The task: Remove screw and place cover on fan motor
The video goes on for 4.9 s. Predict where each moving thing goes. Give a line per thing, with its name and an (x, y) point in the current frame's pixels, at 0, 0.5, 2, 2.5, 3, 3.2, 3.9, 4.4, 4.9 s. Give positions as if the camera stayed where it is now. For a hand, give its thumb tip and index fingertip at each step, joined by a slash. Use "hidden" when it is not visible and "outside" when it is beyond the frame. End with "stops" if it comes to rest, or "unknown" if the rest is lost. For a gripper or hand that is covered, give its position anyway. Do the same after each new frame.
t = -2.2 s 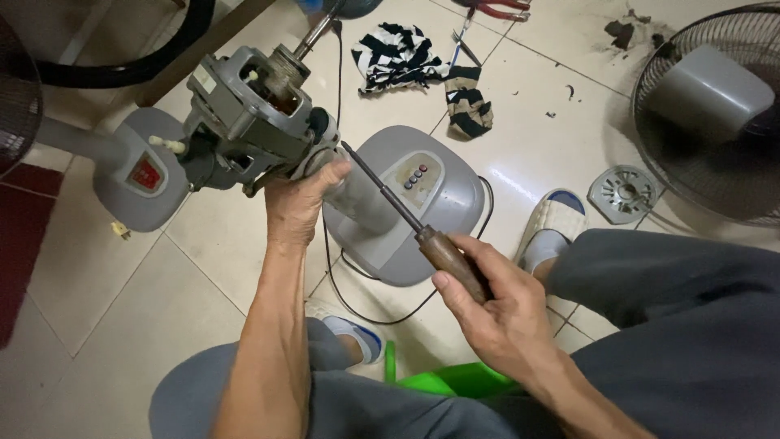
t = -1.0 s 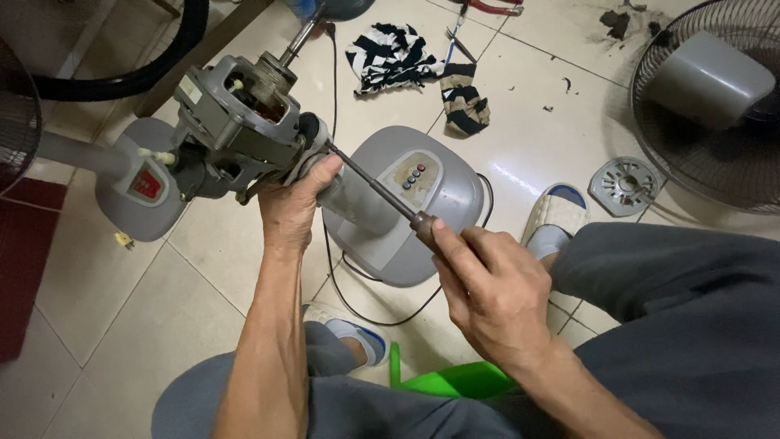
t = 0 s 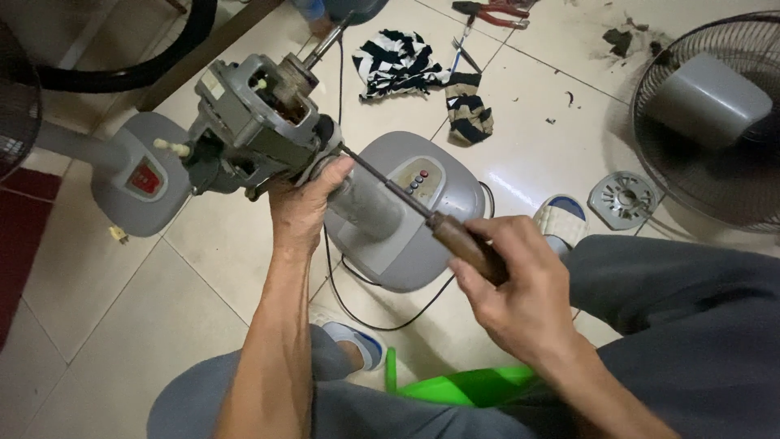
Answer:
left hand: (346, 160)/(320, 135) (337, 183)/(317, 152) (348, 156)/(331, 145) (349, 155)/(336, 145) (346, 155)/(332, 149) (346, 156)/(331, 146) (350, 158)/(335, 149) (349, 159)/(337, 148) (345, 163)/(331, 142)
right hand: (452, 261)/(465, 228) (454, 259)/(463, 225) (474, 220)/(461, 240) (470, 231)/(461, 235) (471, 232)/(465, 239) (459, 247)/(475, 219) (476, 226)/(465, 230) (471, 231)/(468, 209) (468, 233)/(465, 230)

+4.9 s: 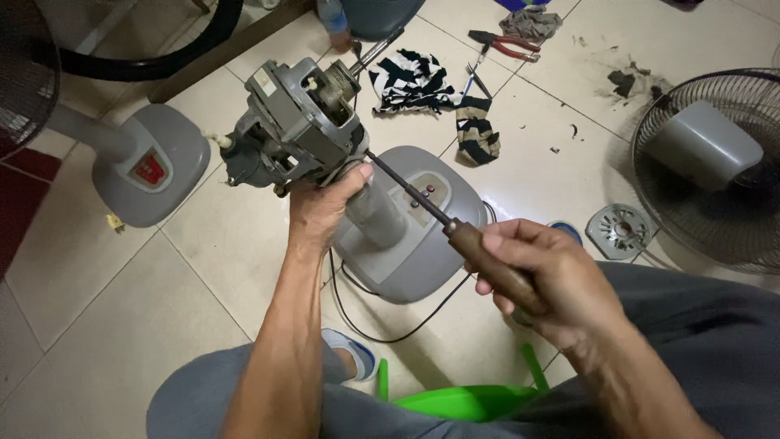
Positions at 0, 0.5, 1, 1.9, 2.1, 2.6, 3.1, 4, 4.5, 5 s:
left hand: (366, 166)/(353, 145) (375, 166)/(357, 145) (376, 164)/(356, 144) (374, 166)/(357, 147) (373, 165)/(356, 149) (297, 173)/(276, 121) (299, 169)/(272, 126) (297, 173)/(270, 124) (294, 173)/(265, 124) (292, 173)/(263, 127)
right hand: (482, 243)/(478, 239) (476, 263)/(475, 234) (469, 264)/(475, 231) (477, 257)/(472, 239) (466, 268)/(475, 234) (471, 258)/(472, 234) (466, 260)/(474, 246) (477, 242)/(455, 235) (463, 257)/(470, 229) (468, 260)/(476, 233)

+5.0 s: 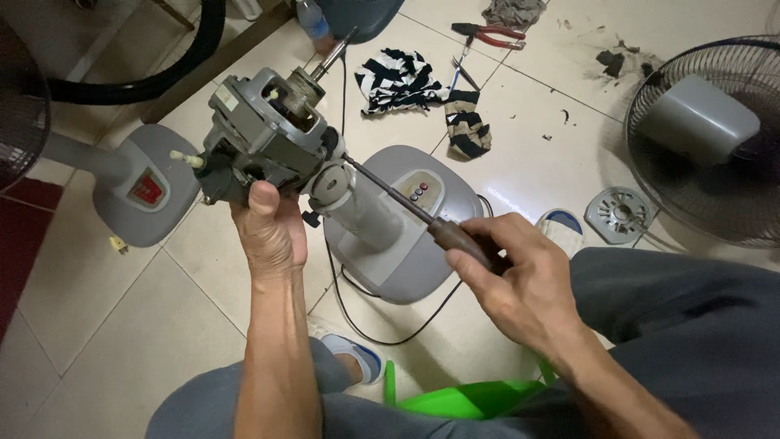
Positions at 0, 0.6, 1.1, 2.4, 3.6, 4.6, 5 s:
wooden-handled screwdriver: (431, 223) (426, 232) (426, 235) (424, 231) (428, 231) (433, 233) (427, 239)
left hand: (267, 187)/(237, 142) (270, 186)/(242, 142) (265, 187)/(239, 139) (394, 194)/(385, 201) (388, 188)/(388, 187) (389, 193)/(395, 184) (386, 182)/(381, 188)
right hand: (452, 259)/(460, 232) (450, 271)/(456, 244) (460, 244)/(447, 237) (444, 271)/(453, 234) (458, 275)/(453, 253) (478, 260)/(464, 253) (456, 282)/(460, 246)

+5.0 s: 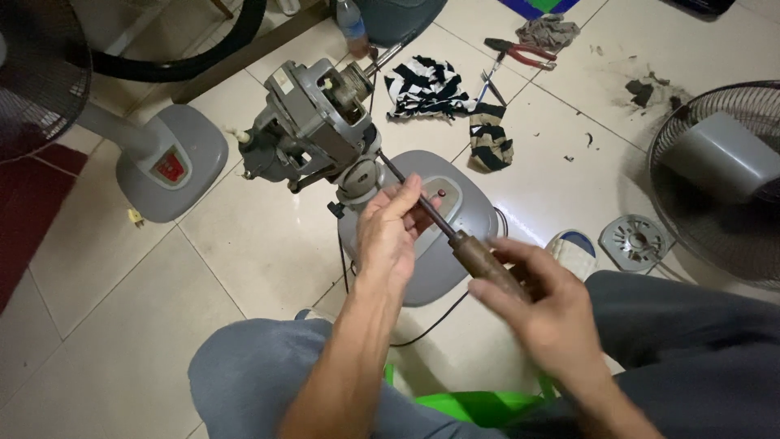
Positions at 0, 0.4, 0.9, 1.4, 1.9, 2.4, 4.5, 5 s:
left hand: (418, 180)/(411, 185) (411, 176)/(413, 175) (412, 176)/(418, 172) (407, 175)/(413, 164) (400, 175)/(410, 162) (377, 165)/(388, 152) (533, 204)/(526, 201) (560, 178)/(554, 175)

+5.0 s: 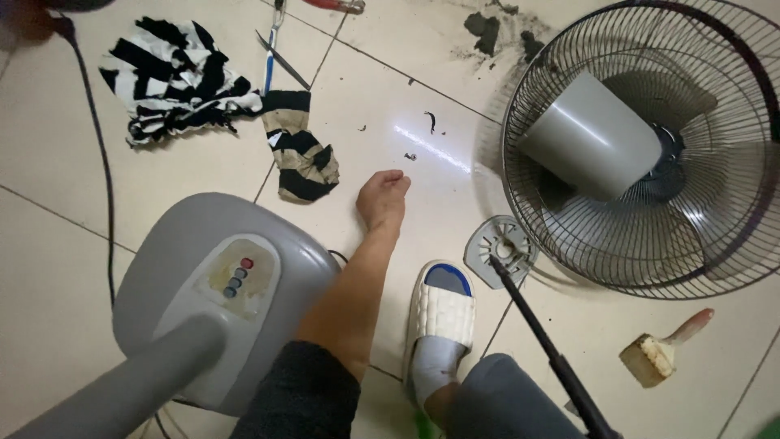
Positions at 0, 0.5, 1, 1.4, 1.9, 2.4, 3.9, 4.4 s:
grey stand fan with exposed motor: (104, 402) (104, 402) (104, 402) (104, 402) (104, 402) (104, 402) (57, 395) (63, 390)
left hand: (405, 181)/(398, 175) (399, 207)/(392, 202) (314, 398)/(319, 371) outside outside outside outside outside

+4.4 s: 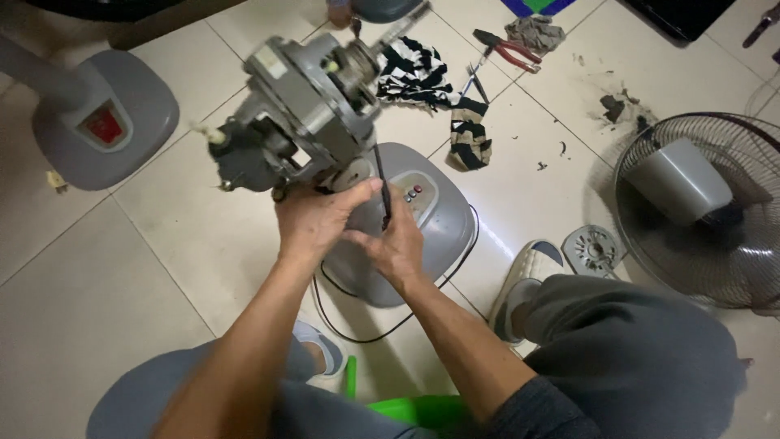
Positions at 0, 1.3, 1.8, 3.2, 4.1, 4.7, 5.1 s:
wooden-handled screwdriver: (388, 217) (371, 196) (394, 194) (482, 309) (568, 302) (482, 304) (421, 298)
grey stand fan with exposed motor: (353, 185) (329, 204) (345, 193) (380, 217) (377, 221) (372, 227) (390, 213)
left hand: (383, 177)/(346, 177) (297, 181)/(298, 195) (296, 174)/(305, 167) (396, 224)/(377, 188) (331, 232)/(340, 211) (334, 233)/(334, 218) (352, 245)/(337, 223)
right hand: (340, 234)/(386, 183) (377, 262)/(370, 183) (391, 262)/(397, 182) (467, 316)/(465, 272) (611, 371)/(594, 266) (500, 362)/(493, 292) (422, 334)/(421, 297)

